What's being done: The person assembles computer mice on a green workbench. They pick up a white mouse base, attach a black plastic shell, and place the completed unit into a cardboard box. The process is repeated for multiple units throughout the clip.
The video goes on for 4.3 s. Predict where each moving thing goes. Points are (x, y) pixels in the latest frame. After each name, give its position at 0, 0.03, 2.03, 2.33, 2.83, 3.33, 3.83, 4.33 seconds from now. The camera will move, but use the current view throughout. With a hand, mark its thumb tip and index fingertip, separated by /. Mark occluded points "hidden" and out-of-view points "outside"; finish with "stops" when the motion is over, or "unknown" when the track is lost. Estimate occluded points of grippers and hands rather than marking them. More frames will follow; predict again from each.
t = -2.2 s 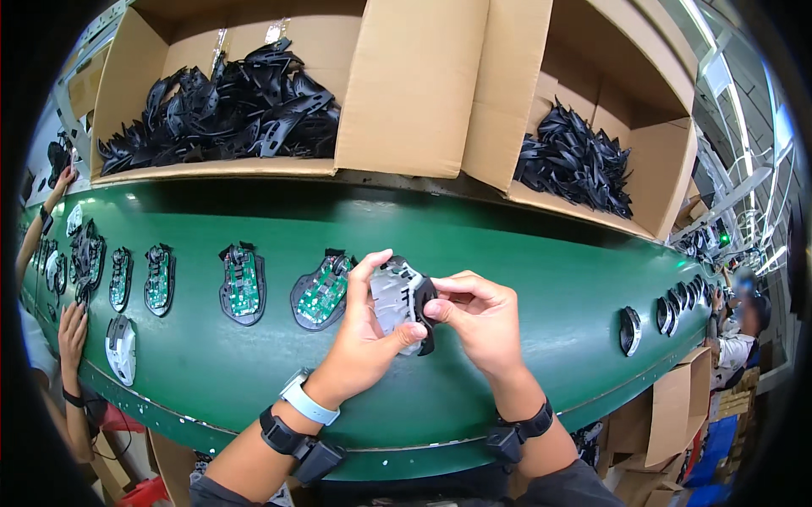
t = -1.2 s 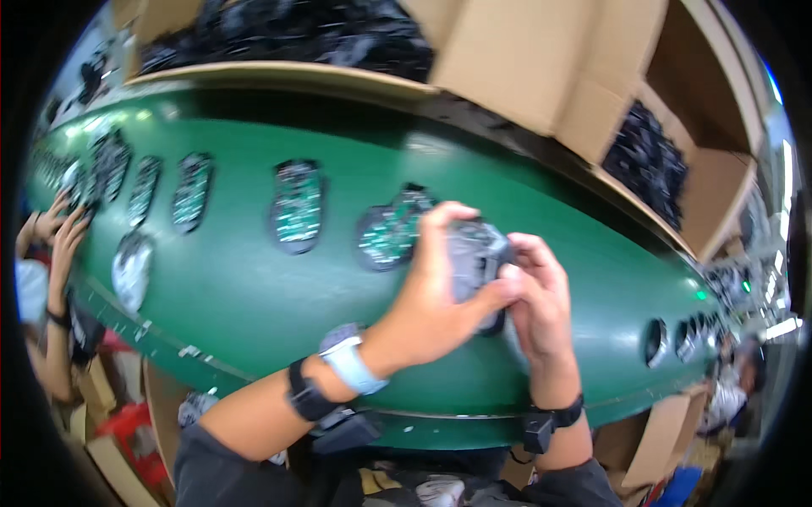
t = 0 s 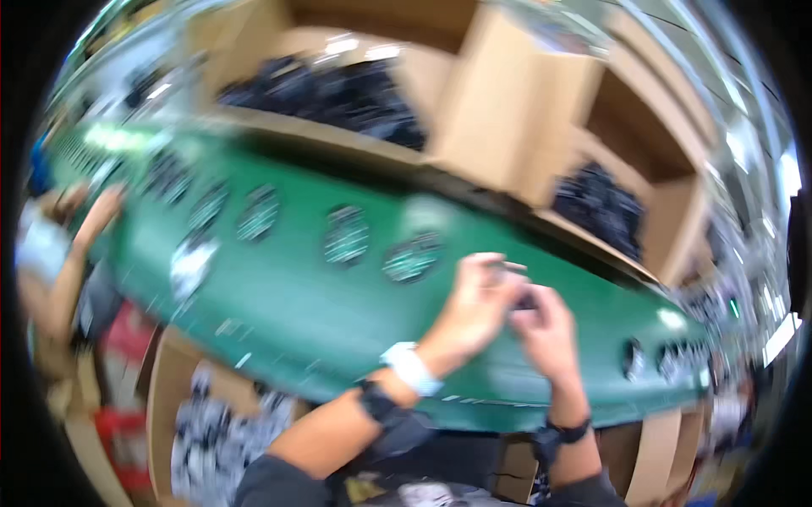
white and black mouse shell: (514, 289) (511, 292) (507, 264) (540, 277) (540, 291) (546, 308) (551, 329) (496, 273)
mouse base with green circuit board: (412, 257) (412, 257) (412, 257) (412, 257) (412, 257) (412, 257) (412, 257) (492, 288)
left hand: (506, 277)/(503, 257) (500, 259)/(499, 247) (507, 300)/(482, 249) (512, 309)/(501, 257) (506, 297)/(503, 277) (485, 316)/(494, 293) (463, 284)/(462, 277) (454, 278)/(452, 274)
right hand: (527, 309)/(531, 290) (526, 299)/(531, 281) (505, 291)/(514, 277) (524, 308)/(538, 257) (524, 316)/(549, 270) (516, 312)/(539, 270) (533, 342)/(538, 319) (499, 299)/(484, 278)

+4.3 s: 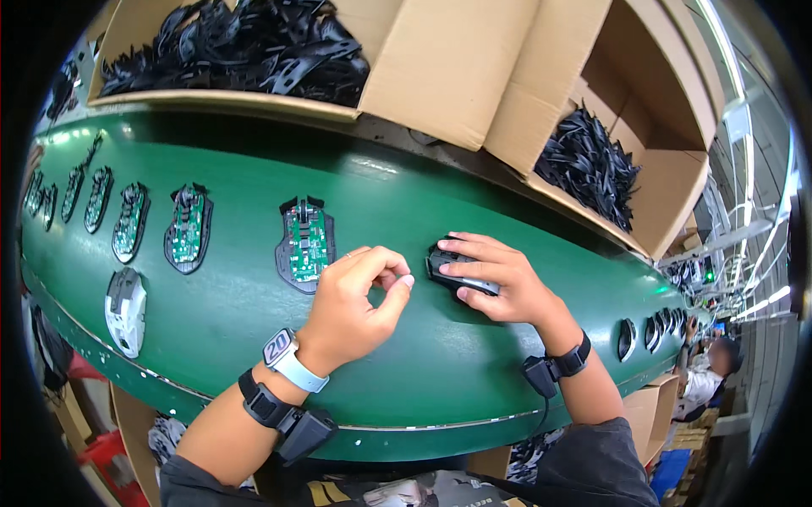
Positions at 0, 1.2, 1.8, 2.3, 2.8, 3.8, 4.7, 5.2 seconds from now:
white and black mouse shell: (459, 269) (619, 322) (623, 341) stops
white and black mouse shell: hidden hidden (246, 486) (503, 298) (492, 303) (451, 290) (465, 299) (485, 322)
curved black plastic side strip: hidden hidden hidden (573, 156) (523, 298) (507, 313) (508, 307) (501, 343)
left hand: (403, 278)/(399, 274) (221, 429)/(203, 432) outside/(221, 479) (506, 302)/(496, 271) (498, 312)/(491, 270) (437, 254)/(462, 234) (455, 263)/(478, 246) (466, 279)/(484, 300)
right hand: (465, 292)/(444, 270) (607, 314)/(620, 302) (593, 178)/(591, 166) (576, 162)/(575, 152) (535, 277)/(516, 278) (525, 301)/(518, 271) (526, 293)/(523, 267) (499, 359)/(503, 277)

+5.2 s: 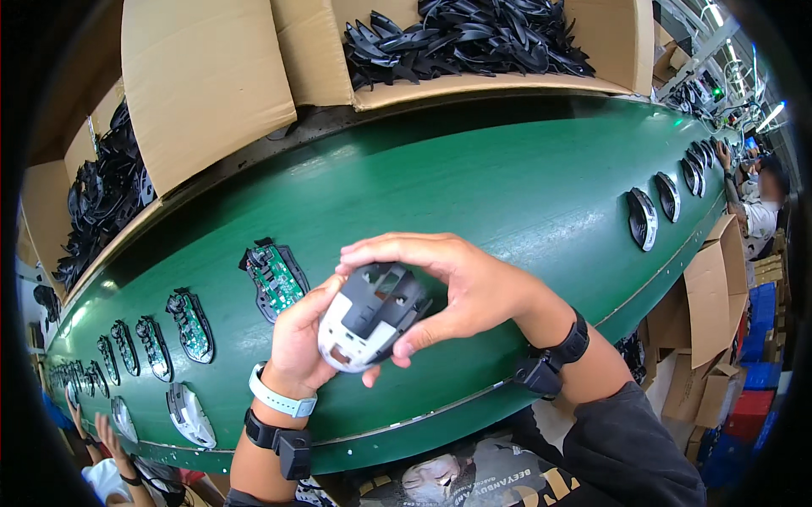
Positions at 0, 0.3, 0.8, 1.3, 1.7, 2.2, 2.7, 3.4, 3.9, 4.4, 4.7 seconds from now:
white and black mouse shell: (370, 317) (359, 259) (325, 304) (224, 355) (191, 310) (189, 319) (185, 342) (195, 344) (196, 354) (442, 267) (407, 265)
curved black plastic side strip: (409, 332) (372, 294) (339, 352) (260, 350) hidden hidden hidden hidden hidden hidden hidden
black plastic side panel: hidden hidden hidden hidden hidden (180, 341) (233, 330) (214, 353) (217, 374) hidden hidden
left hand: (326, 277)/(386, 276) (323, 311)/(340, 257) (265, 376)/(290, 268) (187, 308)/(254, 308) (172, 311)/(215, 281) (193, 316)/(179, 289) (198, 349)/(179, 285) (196, 340)/(176, 309) (184, 383)/(168, 320) (330, 386)/(318, 354) (321, 387)/(313, 372)
right hand: (404, 359)/(344, 262) (372, 317)/(374, 193) (342, 372)/(333, 226) (240, 378)/(154, 340) (147, 173)/(143, 176) (186, 343)/(166, 311) (231, 328)/(225, 297) (226, 345)/(220, 295) (224, 383)/(211, 322) (443, 280)/(430, 245) (414, 271)/(390, 239)

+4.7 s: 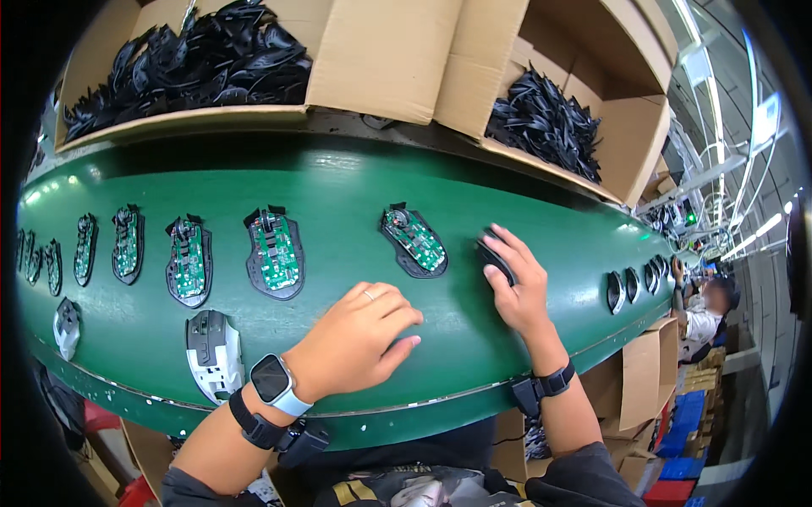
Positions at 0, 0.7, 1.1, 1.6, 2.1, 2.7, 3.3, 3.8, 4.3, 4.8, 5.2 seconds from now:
white and black mouse shell: (496, 262) (408, 233) (404, 233) (588, 277) (602, 283) stops
white and black mouse shell: (214, 356) (214, 356) (214, 356) (234, 347) (468, 268) (455, 256) (449, 264) (455, 264) (471, 245) (474, 250) (474, 270)
curved black plastic side strip: hidden hidden hidden hidden hidden hidden (456, 280) (466, 272) (484, 272) (484, 282) (483, 305)
left hand: (411, 340)/(414, 324) (404, 341)/(406, 330) (403, 337)/(407, 330) (256, 366)/(218, 357) (470, 300)/(458, 248) (461, 277)/(438, 222) (427, 255)/(435, 231) (476, 310)/(450, 234) (431, 273)/(448, 248) (441, 302)/(439, 277) (452, 297)/(431, 249)
right hand: (490, 270)/(487, 243) (413, 249)/(397, 219) (404, 244)/(393, 216) (586, 275)/(593, 261) (508, 109)/(504, 102) (526, 111)/(524, 87) (440, 305)/(461, 230) (442, 297)/(472, 211) (456, 292)/(500, 222) (479, 304)/(526, 220) (480, 321)/(496, 225)

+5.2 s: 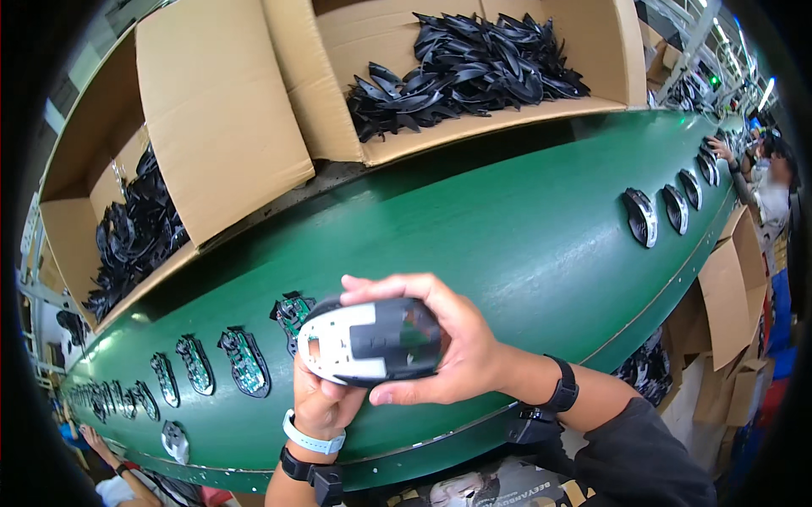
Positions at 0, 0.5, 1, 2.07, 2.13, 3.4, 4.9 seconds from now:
white and black mouse shell: (369, 341) (385, 312) (421, 265) (396, 352) (390, 351) (504, 247) (618, 205)
mouse base with green circuit board: (292, 319) (292, 319) (343, 326) (403, 349) (399, 348) hidden hidden
left hand: (329, 390)/(342, 319) (384, 347)/(389, 335) (312, 320)/(297, 299) (321, 317)/(328, 310) (324, 319)/(329, 310) outside (432, 361)/(434, 328)
right hand: (379, 400)/(366, 287) (383, 328)/(368, 259) (419, 287)/(401, 255) (390, 367)/(368, 341) (388, 366)/(366, 341) (501, 254)/(505, 212) (612, 206)/(623, 187)

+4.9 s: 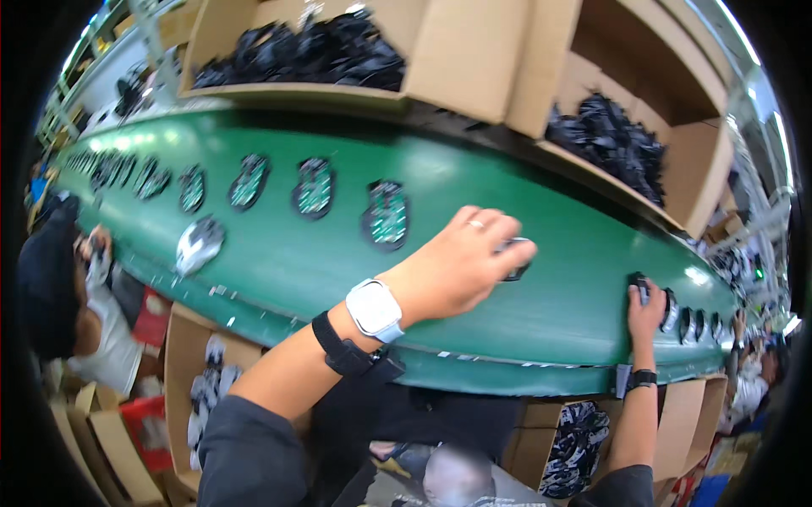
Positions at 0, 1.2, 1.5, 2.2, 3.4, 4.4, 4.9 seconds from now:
white and black mouse shell: (513, 259) (476, 206) (465, 215) (473, 212) (493, 218) (495, 224) (505, 222)
curved black plastic side strip: hidden (555, 191) (490, 239) (487, 234) (489, 246) hidden hidden
left hand: (495, 278)/(523, 245) (471, 196)/(484, 183) (458, 190)/(470, 187) (474, 210)/(475, 193) (451, 224)/(465, 196) (464, 252)/(476, 229) (524, 231)/(502, 191)
right hand: (635, 288)/(649, 280) (558, 192)/(561, 187) (476, 254)/(504, 226) (464, 258)/(496, 217) (476, 255)/(517, 181) (493, 226)/(517, 176) (523, 206)/(508, 175)

